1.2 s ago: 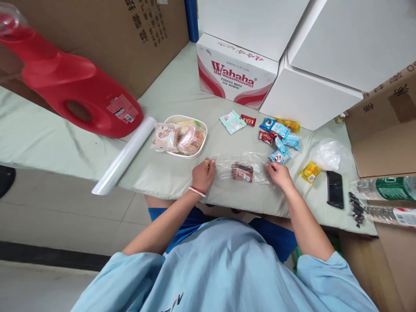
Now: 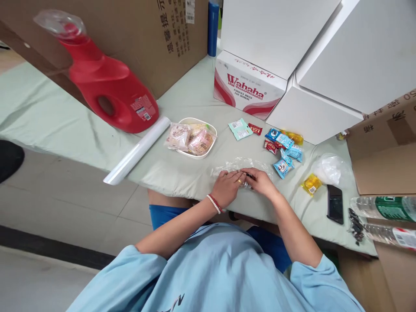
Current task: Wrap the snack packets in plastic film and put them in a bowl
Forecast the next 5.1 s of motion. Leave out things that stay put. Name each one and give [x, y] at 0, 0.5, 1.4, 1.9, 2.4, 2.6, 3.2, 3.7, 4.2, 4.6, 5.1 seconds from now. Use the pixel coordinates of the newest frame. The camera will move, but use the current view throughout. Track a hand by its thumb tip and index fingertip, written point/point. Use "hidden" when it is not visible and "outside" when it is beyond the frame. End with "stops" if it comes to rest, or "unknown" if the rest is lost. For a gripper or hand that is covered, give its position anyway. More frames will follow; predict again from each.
red-brown snack packet: [247, 179] [248, 181] [245, 178] [248, 181] [248, 181] [245, 180] [242, 180] [240, 181] [245, 180] [246, 181] [238, 177]
clear plastic film sheet: [243, 172] [244, 175] [245, 175] [242, 173] [242, 174] [242, 177] [238, 179] [239, 180] [249, 178] [248, 180] [236, 174]
left hand: [240, 183]/[246, 177] [239, 184]/[246, 180] [236, 186]/[242, 181] [237, 186]/[244, 180] [237, 185]/[244, 179] [238, 186]/[244, 181] [213, 160]/[217, 161] [224, 180]/[222, 179] [240, 179]/[245, 180] [244, 187]/[246, 183] [239, 189]/[243, 182]
right hand: [246, 175]/[240, 171] [243, 165]/[243, 162] [245, 183]/[238, 178] [247, 162]/[252, 147] [243, 165]/[244, 166] [245, 178]/[239, 177] [245, 187]/[235, 182] [243, 190]/[235, 184] [243, 191]/[236, 189] [256, 179]/[257, 176] [241, 170]/[238, 174]

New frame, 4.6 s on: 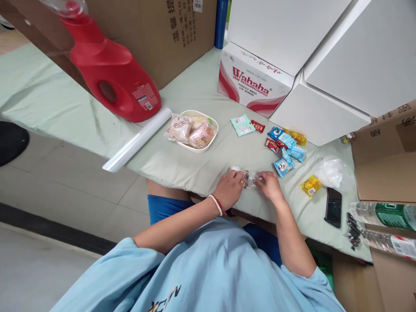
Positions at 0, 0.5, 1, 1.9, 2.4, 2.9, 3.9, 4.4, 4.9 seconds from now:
red-brown snack packet: [244, 179] [236, 173] [235, 174] [187, 110] [198, 112] [197, 118] [196, 123] [192, 123] [194, 119]
clear plastic film sheet: [247, 178] [235, 170] [235, 172] [187, 108] [198, 111] [197, 117] [196, 123] [192, 123] [194, 119]
left hand: [242, 184]/[245, 180] [237, 185]/[242, 178] [234, 177]/[238, 176] [197, 115]/[188, 110] [204, 104]/[193, 113] [205, 107]/[199, 117] [189, 124]/[188, 113] [182, 123]/[186, 117] [177, 127]/[184, 123]
right hand: [255, 177]/[256, 174] [240, 167]/[237, 170] [236, 184]/[233, 168] [247, 187]/[245, 181] [252, 195]/[249, 193] [244, 180]/[241, 179] [197, 121]/[194, 113] [196, 116]/[194, 114] [193, 124]/[195, 111]

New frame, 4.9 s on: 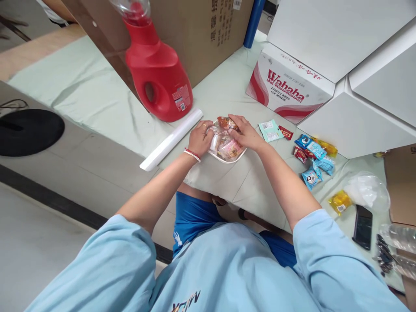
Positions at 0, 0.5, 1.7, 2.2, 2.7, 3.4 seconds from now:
red-brown snack packet: [227, 124] [221, 126] [236, 130] [258, 148] [260, 151] [254, 148]
clear plastic film sheet: [227, 124] [220, 126] [235, 130] [255, 147] [256, 150] [248, 147]
white bowl of wrapped snacks: [227, 143] [227, 143] [231, 147] [248, 165] [253, 168] [249, 165]
left hand: [210, 130]/[216, 127] [211, 123]/[215, 111] [230, 136]/[241, 127] [257, 148]/[259, 145] [256, 157]/[259, 144] [199, 160]/[203, 160]
right hand: [226, 129]/[227, 115] [227, 132]/[222, 118] [230, 157]/[234, 152] [251, 175]/[251, 171] [266, 182]/[263, 180] [256, 176]/[256, 170]

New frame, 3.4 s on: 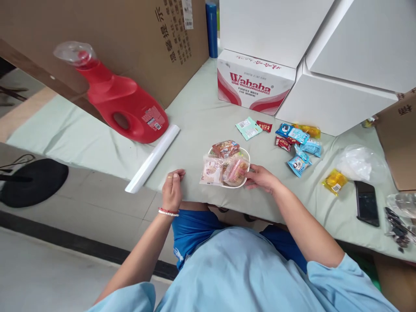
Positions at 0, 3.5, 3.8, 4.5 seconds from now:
red-brown snack packet: [226, 148] [400, 125] stops
white bowl of wrapped snacks: [228, 166] [379, 132] stops
clear plastic film sheet: hidden [374, 167] [346, 177] [274, 202]
left hand: [177, 173]/[185, 171] [199, 181]/[199, 176] [199, 180]/[199, 176] [263, 193]/[261, 192]
right hand: [239, 175]/[240, 169] [376, 165]/[381, 172] unknown

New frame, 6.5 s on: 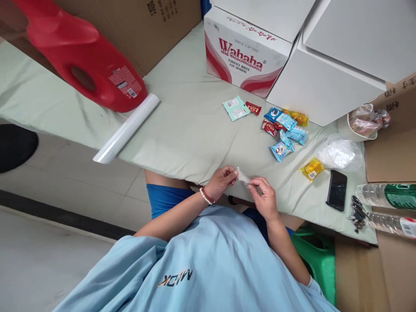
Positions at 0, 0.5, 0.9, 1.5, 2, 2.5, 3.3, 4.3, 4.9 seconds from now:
clear plastic film sheet: [243, 177] [251, 188] [250, 186] [259, 188] [265, 191] [254, 187] [251, 174] [253, 174] [252, 170]
left hand: [240, 172]/[234, 177] [237, 174]/[233, 177] [242, 179]/[241, 168] [221, 167]/[221, 169] [239, 206]/[244, 195] [227, 169]/[221, 169] [240, 192]/[239, 187] [256, 190]/[255, 187] [225, 159]/[220, 161]
right hand: [248, 185]/[247, 185] [266, 183]/[265, 185] [270, 182]/[269, 183] [285, 176]/[284, 179] [293, 174]/[292, 177] [287, 173]/[286, 176] [294, 178]/[291, 178] [264, 190]/[264, 191] [273, 186]/[274, 188]

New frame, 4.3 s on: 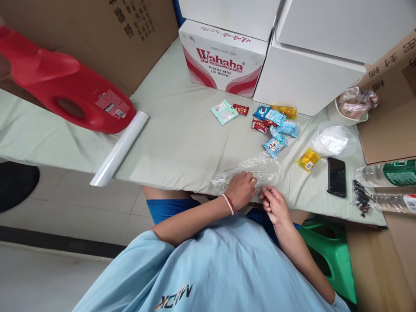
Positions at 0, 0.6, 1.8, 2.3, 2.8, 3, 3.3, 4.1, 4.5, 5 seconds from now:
clear plastic film sheet: [250, 174] [247, 170] [243, 158] [240, 157] [239, 162] [239, 165] [239, 166] [257, 178] [256, 176] [252, 171]
left hand: [255, 189]/[254, 187] [218, 164]/[214, 166] [219, 162]/[223, 163] [215, 165]/[223, 144] [215, 163]/[226, 150] [222, 164]/[235, 139] [231, 169]/[237, 162] [233, 197]/[229, 193] [224, 188]/[227, 186] [237, 175]/[237, 176]
right hand: [262, 188]/[263, 189] [270, 183]/[272, 184] [264, 169]/[268, 170] [276, 152]/[275, 148] [236, 154]/[231, 151] [238, 152]/[233, 153] [246, 149]/[241, 150] [254, 213]/[250, 209] [243, 185]/[237, 184] [235, 185]/[230, 173]

